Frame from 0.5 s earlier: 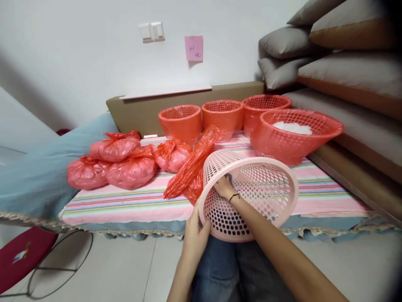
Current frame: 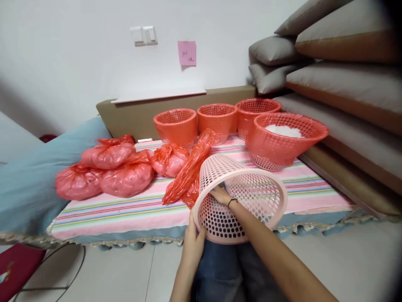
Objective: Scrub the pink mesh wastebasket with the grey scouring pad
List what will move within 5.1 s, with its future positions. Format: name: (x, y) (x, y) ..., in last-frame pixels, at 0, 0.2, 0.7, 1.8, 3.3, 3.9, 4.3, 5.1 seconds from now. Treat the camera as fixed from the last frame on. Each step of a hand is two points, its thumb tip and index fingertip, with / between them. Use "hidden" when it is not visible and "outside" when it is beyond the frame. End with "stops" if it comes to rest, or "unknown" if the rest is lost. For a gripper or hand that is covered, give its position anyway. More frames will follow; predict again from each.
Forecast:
pink mesh wastebasket: (237, 200) (240, 201) (245, 198) hidden (243, 181) (240, 188) (240, 193) (240, 193)
grey scouring pad: (218, 187) (220, 194) (238, 236) (243, 176) (253, 202) (212, 180) (213, 184) (214, 184)
left hand: (204, 225)/(197, 204) (208, 227)/(200, 206) (212, 231)/(203, 209) unknown
right hand: (206, 189)/(206, 183) (210, 198)/(206, 193) (247, 262)/(224, 249) (237, 175)/(235, 167) (260, 207)/(242, 198) (204, 184)/(202, 177) (206, 191)/(206, 181) unknown

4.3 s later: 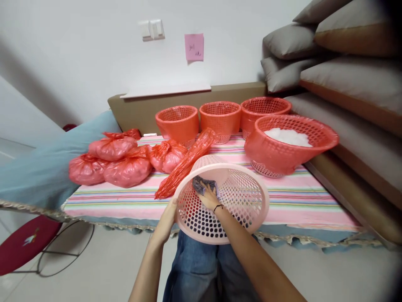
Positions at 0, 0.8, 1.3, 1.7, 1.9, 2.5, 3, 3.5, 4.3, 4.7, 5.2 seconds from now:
grey scouring pad: (203, 185) (205, 185) (206, 186) (206, 186) (206, 186) (205, 189) (206, 223) (211, 240) (211, 240) (211, 241) (223, 255)
left hand: (176, 196)/(186, 192) (178, 196)/(186, 191) (182, 196)/(189, 191) (178, 199)/(187, 193) (176, 203)/(184, 195) (173, 216)/(186, 201) (172, 216)/(185, 199) (173, 216)/(184, 199) (177, 214)/(185, 198) stops

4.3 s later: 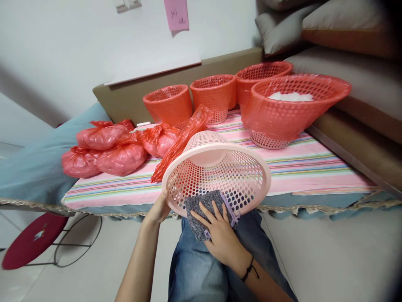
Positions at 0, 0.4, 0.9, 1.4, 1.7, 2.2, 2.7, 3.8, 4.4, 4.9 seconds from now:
pink mesh wastebasket: (215, 175) (215, 176) (214, 176) (216, 177) (216, 172) (216, 174) (218, 175) (217, 173) (214, 165) (215, 158)
grey scouring pad: (209, 214) (209, 215) (221, 225) (210, 157) (207, 158) (207, 174) (241, 221) (199, 160) (198, 161) (197, 163)
left hand: (167, 188)/(178, 176) (168, 190)/(179, 176) (168, 189)/(176, 178) (167, 195)/(178, 181) (173, 188)/(181, 176) (175, 182)/(181, 174) (173, 184)/(181, 176) (204, 138)/(211, 138) (206, 132)/(209, 132) (204, 125)/(206, 127)
right hand: (209, 240)/(191, 211) (210, 241)/(191, 212) (233, 253)/(208, 224) (206, 158)/(203, 149) (200, 169)/(197, 158) (201, 183)/(198, 175) (246, 246)/(223, 230) (198, 159)/(192, 155) unknown

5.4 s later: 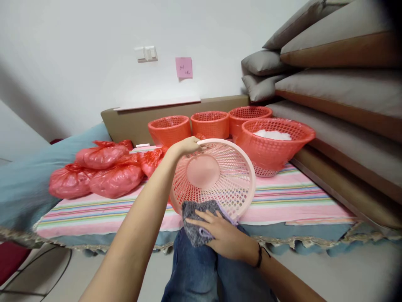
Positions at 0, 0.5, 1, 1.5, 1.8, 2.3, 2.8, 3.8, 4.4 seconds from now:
pink mesh wastebasket: (212, 180) (214, 183) (214, 185) (217, 187) (219, 188) (220, 189) (225, 188) (222, 193) (220, 191)
grey scouring pad: (205, 221) (243, 227) (214, 176) (207, 182) (204, 185) (211, 212) (258, 224) (216, 217) (215, 216)
left hand: (203, 152)/(204, 152) (205, 153)/(206, 155) (205, 155)/(208, 155) (209, 158)/(210, 160) (210, 158)/(212, 160) (217, 159)/(216, 160) (226, 161)/(225, 159) (239, 172)/(246, 166) (205, 226)/(199, 231)
right hand: (206, 241)/(186, 219) (245, 253)/(223, 234) (209, 171)/(204, 164) unknown

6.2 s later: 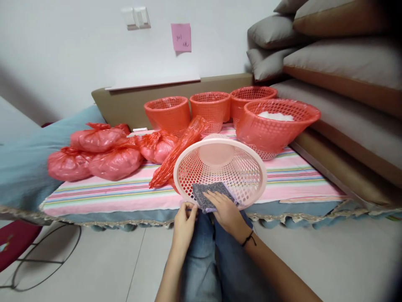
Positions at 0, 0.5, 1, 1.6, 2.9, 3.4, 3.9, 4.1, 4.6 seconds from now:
pink mesh wastebasket: (219, 172) (219, 172) (219, 172) (219, 172) (219, 172) (225, 176) (223, 176) (222, 176) (224, 179)
grey scouring pad: (213, 195) (222, 216) (221, 224) (222, 213) hidden (225, 161) (208, 168) (208, 170) (214, 208)
left hand: (199, 206)/(195, 207) (215, 202)/(209, 192) (213, 201)/(210, 199) (216, 214)/(206, 196) (183, 197)/(175, 193) (191, 186)/(188, 176) (190, 191)/(186, 177) stops
right hand: (215, 208)/(203, 194) (232, 212)/(225, 203) (235, 209)/(228, 208) (237, 195)/(229, 192) unknown

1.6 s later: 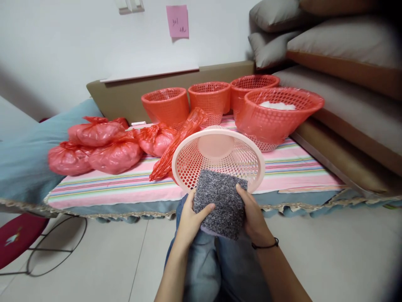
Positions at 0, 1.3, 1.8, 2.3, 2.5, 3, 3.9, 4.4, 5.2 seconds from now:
pink mesh wastebasket: (218, 163) (218, 163) (224, 167) (222, 167) (221, 167) (223, 170) (226, 177) (228, 169) (218, 165)
grey scouring pad: (220, 203) hidden (224, 152) (207, 160) (207, 163) (213, 199) (238, 203) (225, 176) (195, 160)
left hand: (214, 203)/(205, 187) (182, 188)/(174, 185) (190, 178)/(186, 168) (189, 182)/(185, 169) (189, 181)/(184, 168) (189, 183)/(185, 168) (187, 184)/(187, 167) (194, 179)/(184, 163) (190, 180)/(180, 166)

